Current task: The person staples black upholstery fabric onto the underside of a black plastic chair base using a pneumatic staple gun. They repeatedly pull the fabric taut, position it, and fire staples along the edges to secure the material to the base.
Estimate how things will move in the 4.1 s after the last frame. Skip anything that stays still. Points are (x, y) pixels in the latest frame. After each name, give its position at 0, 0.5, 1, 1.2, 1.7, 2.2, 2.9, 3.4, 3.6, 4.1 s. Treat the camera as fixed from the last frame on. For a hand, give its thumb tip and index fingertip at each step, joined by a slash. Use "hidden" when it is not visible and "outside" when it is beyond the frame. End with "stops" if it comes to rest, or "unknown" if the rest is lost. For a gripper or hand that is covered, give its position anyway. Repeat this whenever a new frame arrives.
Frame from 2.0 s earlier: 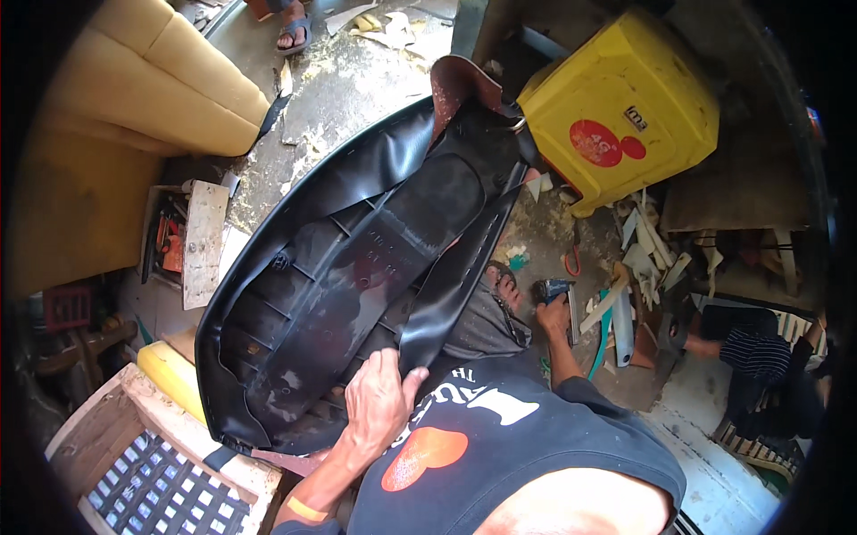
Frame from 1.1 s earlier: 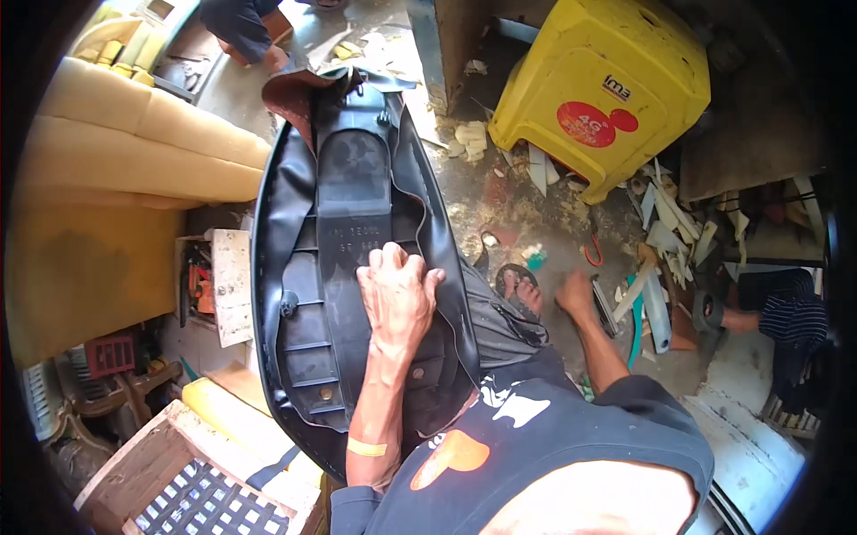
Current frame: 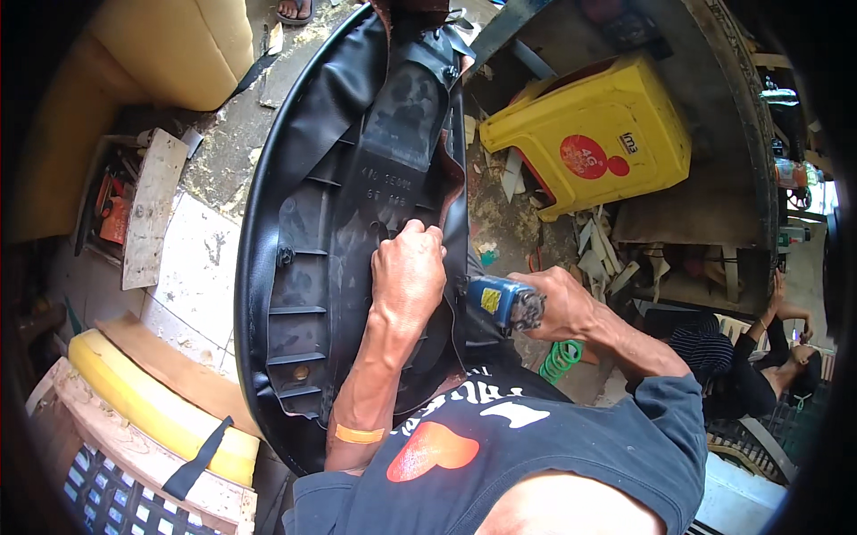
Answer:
black seat base with vinyl cover: (364, 247) (368, 243) (368, 236) (369, 239) (368, 235) (372, 235) (379, 233) (367, 226) (377, 213) (513, 236)
blue pneumatic staple gun: (505, 302) (495, 272) (498, 251) (491, 250) (491, 229) (501, 207) (487, 194) (541, 263) (510, 302) hidden
left hand: (441, 249)/(432, 248) (443, 250)/(432, 251) (443, 252)/(431, 252) (445, 252)/(435, 253) (445, 252)/(433, 252) (448, 253)/(436, 253) (452, 255)/(442, 257) (454, 274)/(430, 274) (445, 298)/(416, 300) (569, 239)/(575, 203)
right hand: (516, 320)/(505, 292) (513, 290)/(507, 276) (517, 277)/(521, 268) (513, 270)/(522, 260) (514, 252)/(528, 250) (518, 238)/(532, 227) (513, 216)/(524, 204) (526, 266)/(537, 256) (498, 313)/(512, 303) (589, 140)/(551, 121)

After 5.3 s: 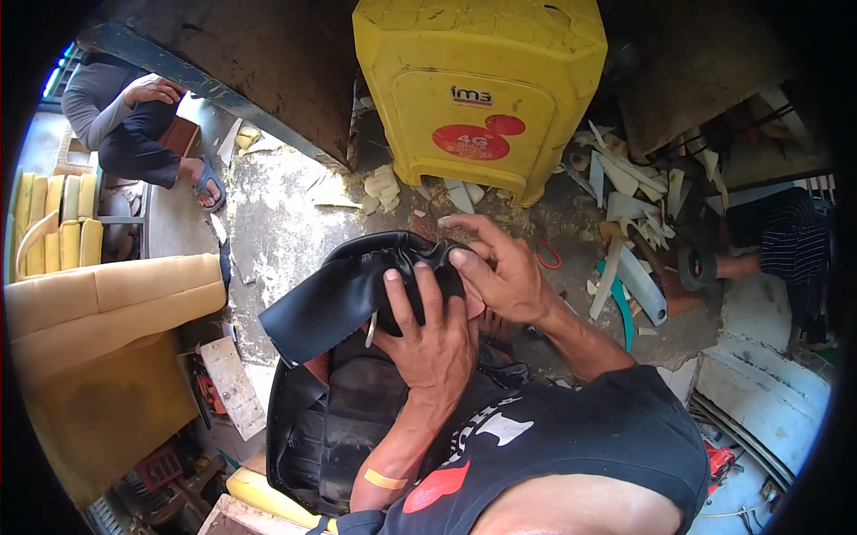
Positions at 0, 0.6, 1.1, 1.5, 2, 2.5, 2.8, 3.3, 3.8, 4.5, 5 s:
black seat base with vinyl cover: (372, 374) (369, 374) (372, 371) (368, 375) (362, 382) (356, 389) (353, 388) (345, 394) (364, 376) (347, 378) (347, 381)
blue pneumatic staple gun: hidden (567, 321) (567, 321) (567, 321) (555, 320) (525, 333) (486, 332) (554, 264) (552, 318) stops
left hand: (463, 307)/(448, 308) (445, 299)/(432, 298) (457, 290)/(446, 287) (439, 311)/(431, 322) (433, 303)/(428, 295) (430, 301)/(432, 293) (432, 301)/(435, 291) (411, 302)/(410, 278) (453, 316)/(472, 280) (397, 318)/(425, 266) (370, 350)/(398, 329)
right hand: (460, 265)/(453, 237) (431, 303)/(461, 309) (445, 202)/(381, 211) (454, 219)/(369, 221) (551, 340)/(564, 315) (535, 350)/(520, 303) (521, 335)/(496, 302) (552, 289)/(540, 255) (476, 245)/(444, 233) (400, 301)/(391, 248) (397, 301)/(388, 244)

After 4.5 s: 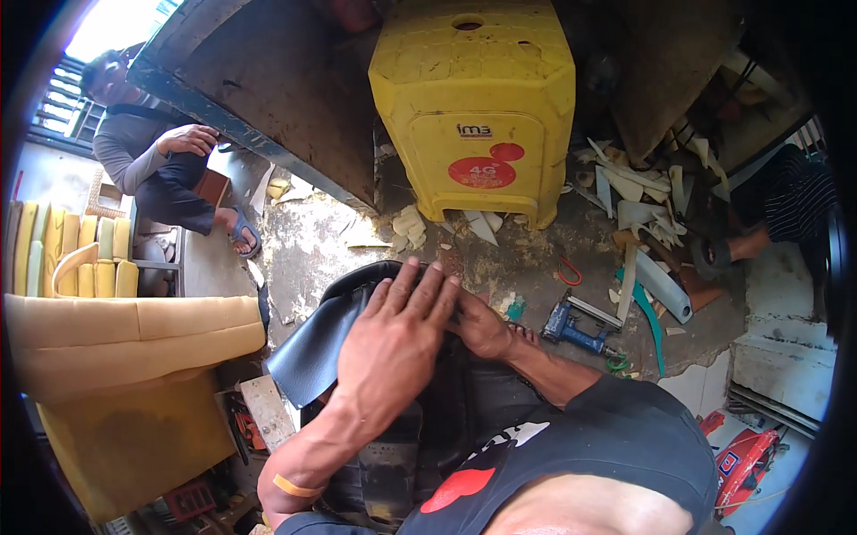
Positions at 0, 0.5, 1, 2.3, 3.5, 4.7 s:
black seat base with vinyl cover: (388, 388) (388, 389) (394, 394) (387, 398) (373, 391) (371, 386)
blue pneumatic staple gun: (576, 326) (576, 326) (576, 326) (574, 284) (499, 291) (494, 298)
left hand: (431, 325)/(451, 278) (409, 356)/(433, 335) (455, 362)/(453, 346) (457, 365)/(449, 347) (425, 356)/(418, 334) (425, 350)/(422, 321)
right hand: (433, 318)/(422, 272) (431, 316)/(419, 268) (460, 329)/(446, 274) (570, 300)/(580, 287) (526, 297)/(464, 278) (522, 284)/(481, 271)

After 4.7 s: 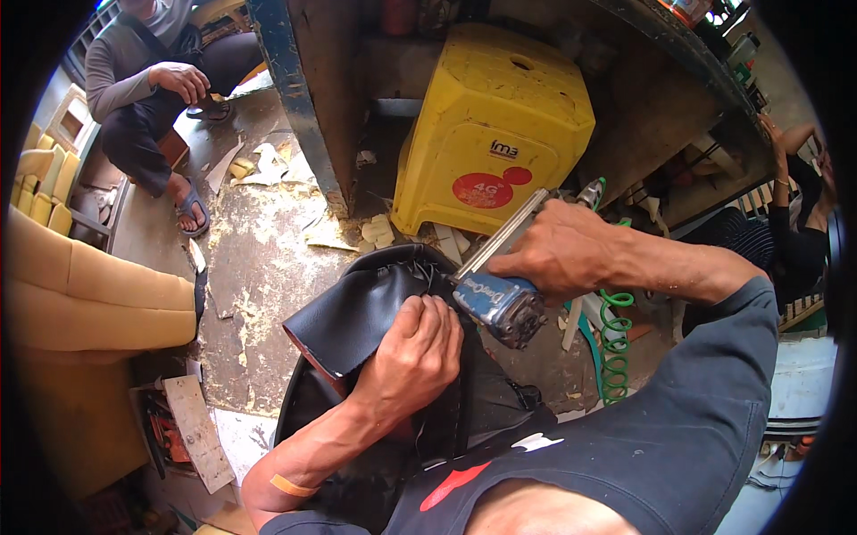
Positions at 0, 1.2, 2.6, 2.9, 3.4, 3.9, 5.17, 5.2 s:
black seat base with vinyl cover: (372, 381) (374, 377) (376, 383) (372, 377) (370, 383) (387, 385) stops
blue pneumatic staple gun: (501, 297) (483, 304) (502, 306) (486, 306) (522, 293) (523, 318) (562, 354) (562, 354)
orange-handled scissors: (534, 288) (534, 288) (534, 288) (534, 288) (534, 288) (534, 288) (482, 286) (484, 287)
left hand: (438, 341)/(440, 310) (433, 328)/(433, 298) (436, 309)/(432, 302) (436, 318)/(433, 300) (436, 318)/(431, 313) (471, 335)/(450, 329) (447, 322)/(441, 298) (446, 322)/(441, 299)
right hand: (538, 281)/(501, 267) (519, 301)/(497, 282) (524, 315)/(495, 288) (521, 303)/(497, 282) (528, 320)/(513, 284) (524, 338)/(521, 311) (490, 292)/(484, 270) (487, 301)/(482, 278)

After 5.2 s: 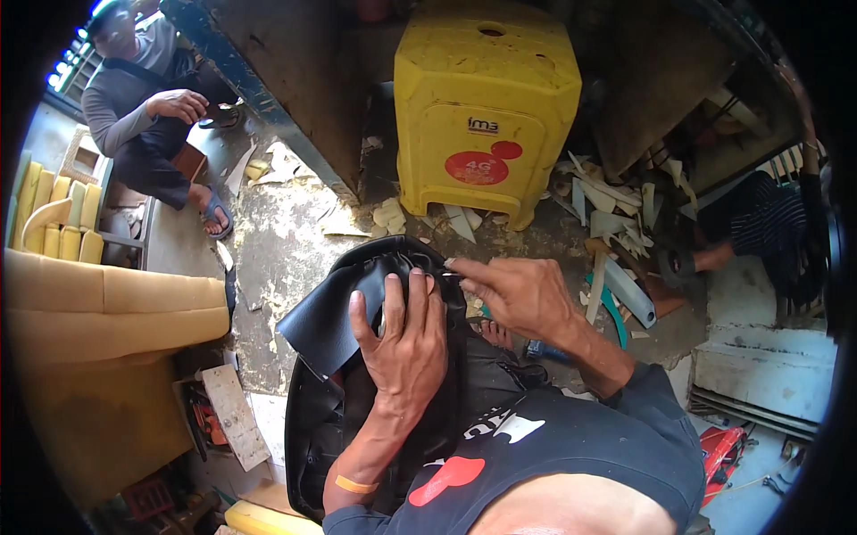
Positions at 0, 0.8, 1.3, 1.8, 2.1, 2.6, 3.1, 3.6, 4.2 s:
blue pneumatic staple gun: (545, 349) (545, 349) (545, 349) (545, 349) (545, 349) (545, 349) (545, 349) (548, 338) (526, 314)
orange-handled scissors: (465, 274) (460, 266) (529, 271) stops
left hand: (432, 309)/(424, 288) (438, 307)/(431, 288) (442, 292)/(434, 279) (440, 292)/(436, 292) (456, 314)/(449, 307) (451, 336)/(454, 298) (454, 338)/(453, 312) (446, 330)/(451, 297) (446, 328)/(448, 301)
right hand: (475, 286)/(470, 262) (450, 277)/(472, 276) (488, 267)/(495, 245) (421, 209)/(345, 233) (459, 228)/(379, 241) (453, 220)/(382, 237) (437, 267)/(387, 220) (556, 359)/(556, 331) (554, 323)/(519, 288)

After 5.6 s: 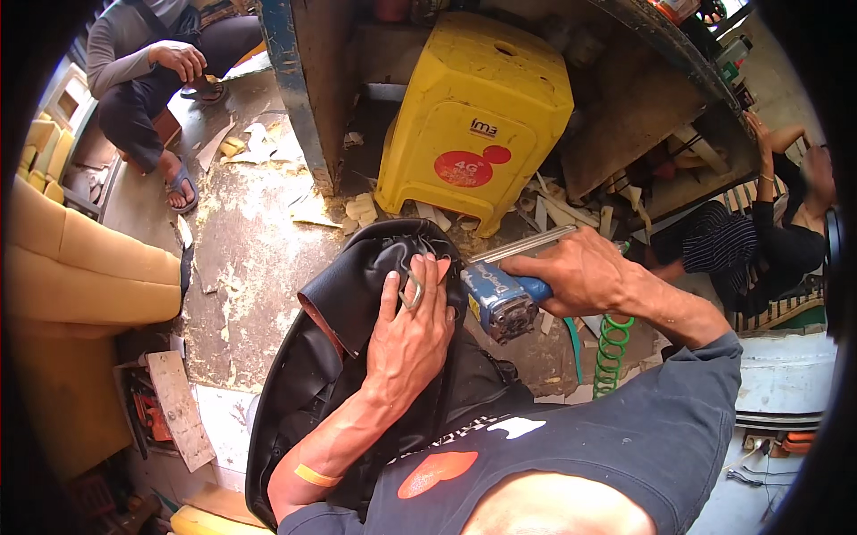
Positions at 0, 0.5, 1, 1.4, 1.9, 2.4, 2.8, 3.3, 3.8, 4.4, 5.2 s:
black seat base with vinyl cover: (355, 368) (352, 367) (379, 356) (370, 374) (354, 375) (357, 371) (368, 364) (384, 301) (377, 309) (368, 379) (366, 378)
blue pneumatic staple gun: (503, 293) (472, 295) (531, 279) (520, 263) (489, 263) (477, 260) (524, 236) (526, 351) stops
orange-handled scissors: (497, 276) (497, 276) (497, 276) (497, 276) (497, 276) (497, 276) (497, 276) (497, 276) (502, 258) (513, 222) (497, 243)
left hand: (444, 311)/(437, 266) (435, 320)/(434, 267) (476, 354)/(486, 319) (465, 302)/(444, 266) (445, 298)/(435, 277) (442, 298)/(429, 282) (446, 289)/(432, 290) (408, 232)/(390, 204) (413, 244)/(396, 230) (413, 251)/(416, 235) (403, 248)/(412, 232)
right hand: (541, 294)/(505, 268) (518, 283)/(495, 271) (534, 312)/(533, 297) (544, 256)/(502, 233) (509, 230)/(486, 227) (483, 226)/(476, 221) (514, 266)/(510, 239) (483, 325)/(484, 315) (448, 263)/(452, 256) (448, 245)/(462, 234) (439, 276)/(451, 243)

